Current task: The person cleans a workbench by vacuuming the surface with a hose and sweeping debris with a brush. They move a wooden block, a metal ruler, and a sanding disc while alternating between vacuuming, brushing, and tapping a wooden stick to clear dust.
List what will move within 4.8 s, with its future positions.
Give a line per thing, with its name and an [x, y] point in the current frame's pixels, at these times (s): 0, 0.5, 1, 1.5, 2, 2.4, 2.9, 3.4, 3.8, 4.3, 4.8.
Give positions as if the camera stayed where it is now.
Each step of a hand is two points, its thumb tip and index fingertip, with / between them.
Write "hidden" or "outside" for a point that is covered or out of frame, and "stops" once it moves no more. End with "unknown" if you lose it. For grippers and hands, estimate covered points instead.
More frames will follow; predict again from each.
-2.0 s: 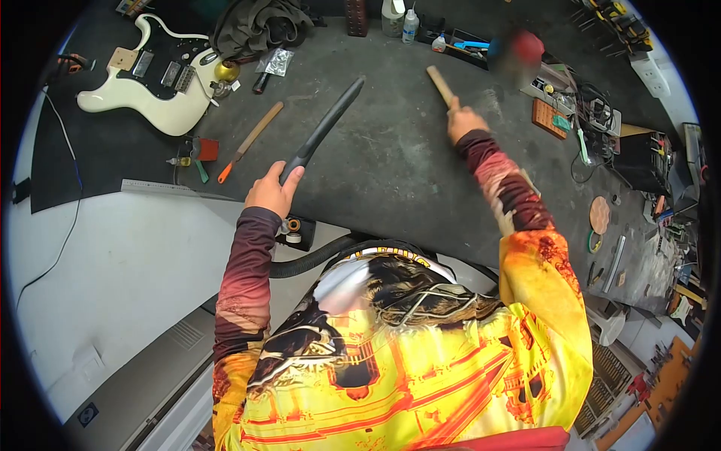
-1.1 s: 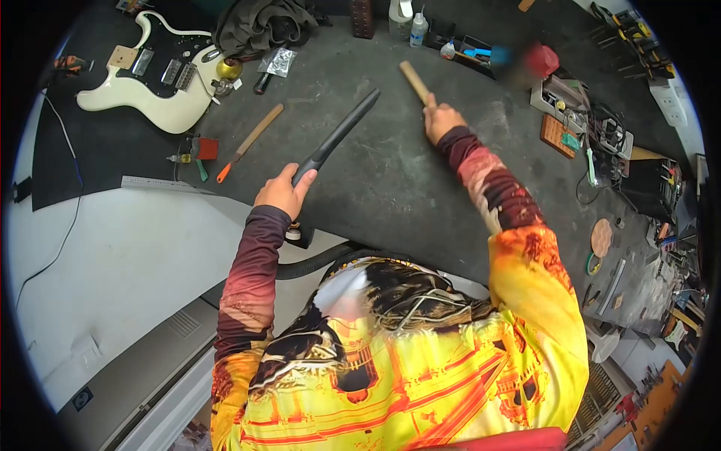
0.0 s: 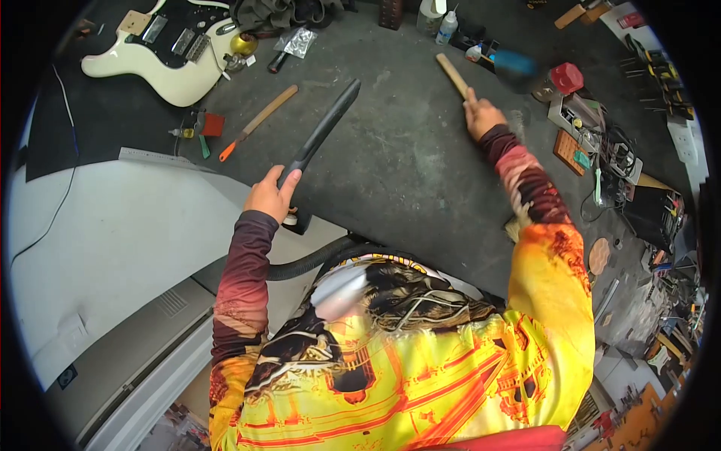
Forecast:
black vacuum hose nozzle: [323, 129] [340, 123] [348, 126] [366, 126] [367, 130] [399, 164] [428, 159] [422, 156] [427, 160] [437, 165] [451, 165]
narrow wooden stick brush: [455, 78] [434, 113] [450, 123] [530, 134] [529, 169] [503, 188] [500, 202] [485, 201] [478, 205] [510, 228] [504, 216]
left hand: [296, 169]/[280, 167] [311, 164]/[292, 156] [317, 165]/[298, 156] [332, 162]/[311, 151] [333, 163]/[313, 151] [359, 183]/[340, 167] [393, 168]/[372, 148] [381, 165]/[364, 143] [389, 166]/[371, 143] [398, 171]/[383, 147] [415, 172]/[394, 148]
right hand: [464, 103]/[466, 86] [449, 139]/[452, 120] [462, 149]/[470, 132] [517, 157]/[528, 146] [509, 189]/[523, 180] [488, 213]/[502, 205] [480, 222]/[495, 215] [466, 221]/[482, 216] [467, 228]/[485, 222] [485, 235]/[501, 234] [481, 226]/[495, 225]

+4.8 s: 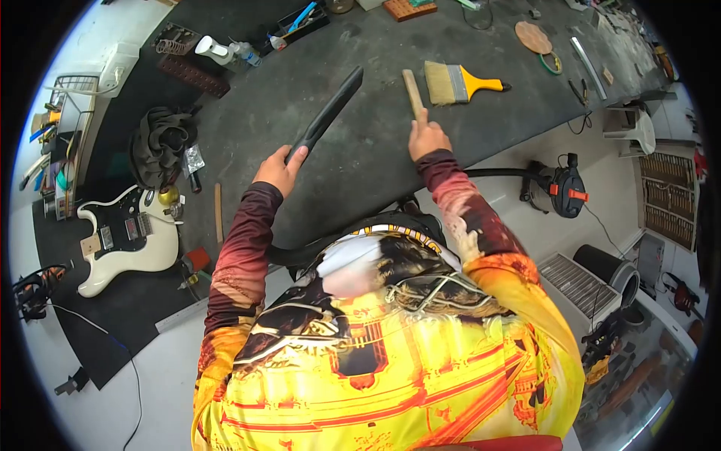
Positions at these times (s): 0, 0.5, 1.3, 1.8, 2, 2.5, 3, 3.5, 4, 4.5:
black vacuum hose nozzle: [327, 114] [316, 121] [319, 121] [309, 125] [314, 124] [320, 122] [305, 125] [309, 161] [330, 182] [291, 153]
narrow wooden stick brush: [415, 97] [395, 100] [379, 98] [385, 90] [382, 88] [385, 97] [368, 96] [491, 41] [507, 41] [507, 41]
wide yellow-handled paintbrush: [463, 83] [463, 83] [463, 83] [463, 83] [463, 83] [463, 83] [463, 83] [463, 83] [484, 67] [507, 79]
left hand: [304, 145]/[289, 149] [295, 154]/[282, 159] [300, 156]/[281, 153] [295, 159]/[280, 169] [297, 160]/[281, 164] [302, 154]/[287, 164] [288, 160]/[277, 169] [290, 196]/[280, 201] [314, 216]/[298, 224] [279, 175]/[262, 186]
right hand: [409, 122]/[420, 110] [396, 125]/[404, 109] [401, 116]/[400, 99] [401, 110]/[403, 93] [392, 111]/[397, 94] [401, 115]/[406, 98] [387, 113]/[390, 94] [491, 69]/[489, 48] [512, 74]/[509, 61] [512, 76]/[521, 72]

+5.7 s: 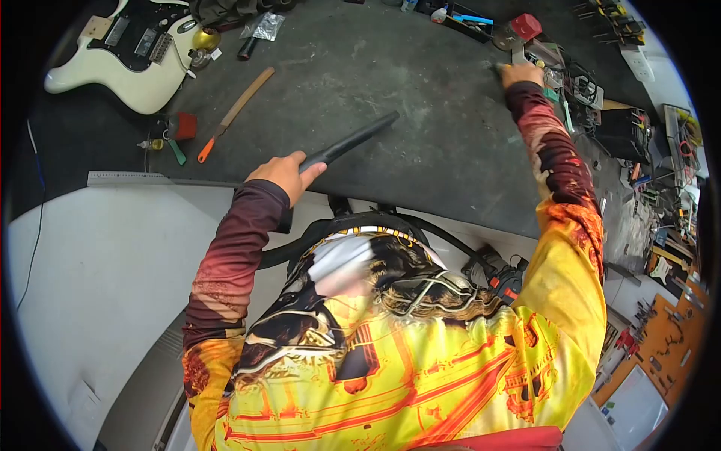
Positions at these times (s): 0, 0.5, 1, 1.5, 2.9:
black vacuum hose nozzle: [349, 141] [324, 144] [313, 146] [333, 131] [424, 198]
wide yellow-handled paintbrush: [504, 73] [469, 56] [448, 69] [427, 84] [508, 169]
left hand: [322, 163]/[298, 157] [300, 167]/[278, 169] [288, 170]/[267, 175] [309, 154]/[286, 155] [416, 205]/[436, 186]
right hand: [507, 72]/[510, 74] [469, 46]/[474, 44] [378, 88]/[386, 85] [446, 82]/[453, 83] [456, 257]/[464, 227]

